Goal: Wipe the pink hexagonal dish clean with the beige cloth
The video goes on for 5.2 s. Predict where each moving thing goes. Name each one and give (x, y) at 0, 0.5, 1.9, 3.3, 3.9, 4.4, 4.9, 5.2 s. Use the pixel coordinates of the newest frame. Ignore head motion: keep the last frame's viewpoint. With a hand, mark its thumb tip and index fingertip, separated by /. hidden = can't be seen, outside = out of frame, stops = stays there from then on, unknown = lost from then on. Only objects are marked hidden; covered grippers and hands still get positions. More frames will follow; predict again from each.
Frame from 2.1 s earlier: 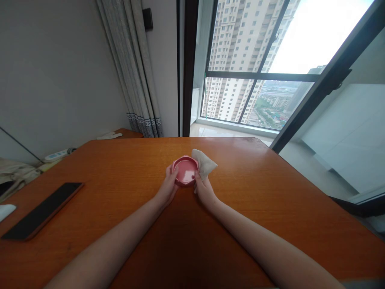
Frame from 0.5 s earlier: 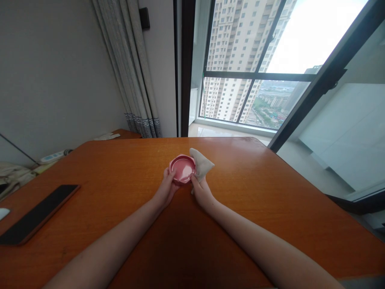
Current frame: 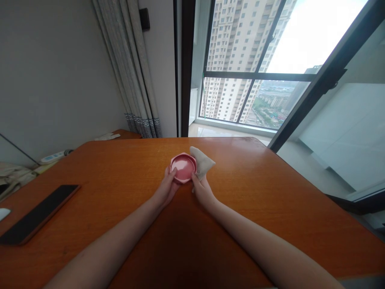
pink hexagonal dish: (183, 169) (182, 169) (183, 178) hidden hidden (240, 164) stops
beige cloth: (202, 162) hidden (201, 173) (190, 178) (188, 179) (186, 176) (177, 173) (181, 173)
left hand: (176, 167)/(178, 161) (177, 168)/(177, 162) (175, 169)/(175, 167) (194, 199)/(194, 191) (187, 196)/(190, 194) (168, 165)/(166, 166) (150, 168)/(147, 165) (158, 171)/(157, 166)

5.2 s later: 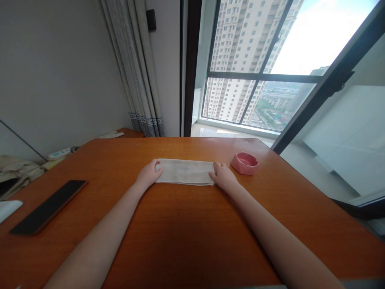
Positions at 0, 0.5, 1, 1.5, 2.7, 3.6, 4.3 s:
beige cloth: (185, 172) (185, 170) (183, 172) (183, 172) (182, 171) (183, 173) (247, 195)
left hand: (163, 169)/(161, 164) (159, 167)/(162, 164) (159, 166)/(160, 163) (158, 166)/(159, 164) (155, 169)/(154, 171) (192, 177)/(190, 174) (184, 170)/(183, 176)
right hand: (211, 172)/(213, 166) (213, 175)/(210, 168) (209, 174)/(210, 174) (211, 179)/(208, 176) (201, 172)/(205, 165) (203, 171)/(199, 160) (249, 202)/(256, 198)

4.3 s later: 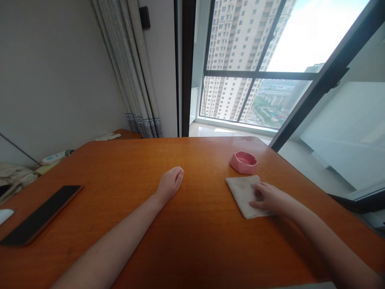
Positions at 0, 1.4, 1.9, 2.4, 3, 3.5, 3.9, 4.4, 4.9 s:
pink hexagonal dish: (244, 163) (244, 163) (244, 163) (242, 162) (182, 173) (135, 162) stops
beige cloth: (248, 196) (268, 199) (268, 199) (268, 199) (268, 199) (268, 199) (259, 202) (192, 207) (152, 208)
left hand: (183, 172)/(182, 178) (189, 193)/(196, 189) (191, 190)/(191, 190) (190, 189)/(191, 190) (181, 188)/(179, 186) (142, 172)/(139, 167) (141, 172)/(139, 166) (195, 204)/(199, 192) (152, 219)/(161, 194)
right hand: (250, 203)/(257, 199) (189, 188)/(176, 180) (209, 169)/(200, 159) (234, 167)/(239, 170) (189, 190)/(185, 181) (220, 169)/(215, 164) (253, 187)/(246, 184) (200, 177)/(196, 169) (201, 179)/(200, 172)

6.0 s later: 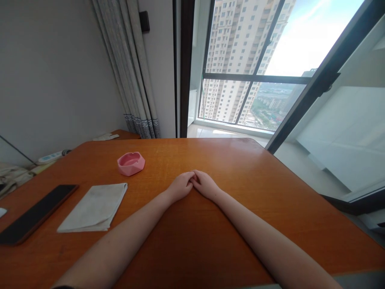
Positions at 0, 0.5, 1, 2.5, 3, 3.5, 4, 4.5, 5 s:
pink hexagonal dish: (131, 164) (131, 164) (131, 164) (182, 175) (183, 173) (182, 173) (183, 173) (180, 173) hidden
beige cloth: (96, 208) (96, 208) (96, 208) (96, 208) (96, 208) (134, 207) (212, 154) (186, 171) (181, 174)
left hand: (191, 183)/(197, 183) (191, 185)/(198, 184) (190, 181)/(196, 180) (186, 187)/(186, 183) (118, 181)/(114, 177) (136, 188)/(135, 178) (176, 170)/(176, 162) (173, 169)/(174, 162) unknown
right hand: (193, 180)/(189, 178) (193, 181)/(186, 176) (193, 180)/(188, 176) (192, 172)/(189, 165) (188, 180)/(190, 161) (182, 191)/(182, 168) (207, 166)/(203, 154) (184, 186)/(182, 179) (181, 181)/(179, 181)

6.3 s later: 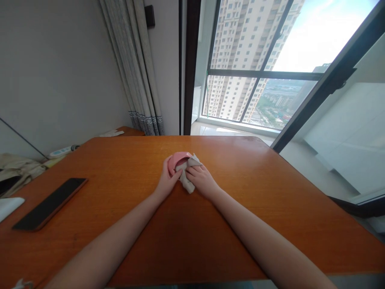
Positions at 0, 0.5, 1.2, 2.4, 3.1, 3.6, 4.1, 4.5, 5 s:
left hand: (182, 170)/(174, 158) (183, 173)/(174, 158) (183, 170)/(169, 156) (179, 168)/(173, 155) (179, 170)/(169, 155) (177, 169)/(168, 153) (180, 168)/(172, 155) (178, 168)/(172, 154) (178, 169)/(175, 156)

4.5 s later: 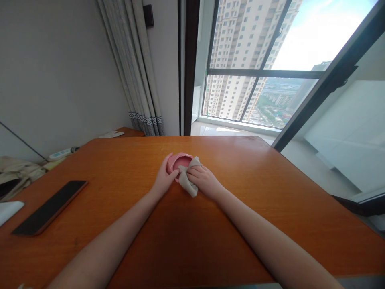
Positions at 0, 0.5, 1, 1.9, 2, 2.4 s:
beige cloth: (188, 177) (187, 178) (187, 179) (187, 179) (186, 178) (193, 168)
left hand: (179, 169)/(172, 155) (179, 170)/(175, 157) (177, 170)/(174, 156) (179, 171)/(174, 157) (177, 170)/(174, 158) (177, 171)/(178, 161)
right hand: (187, 181)/(184, 179) (187, 181)/(185, 180) (186, 181)/(185, 181) (187, 182)/(184, 181) (187, 182)/(184, 180) (197, 175)/(192, 164)

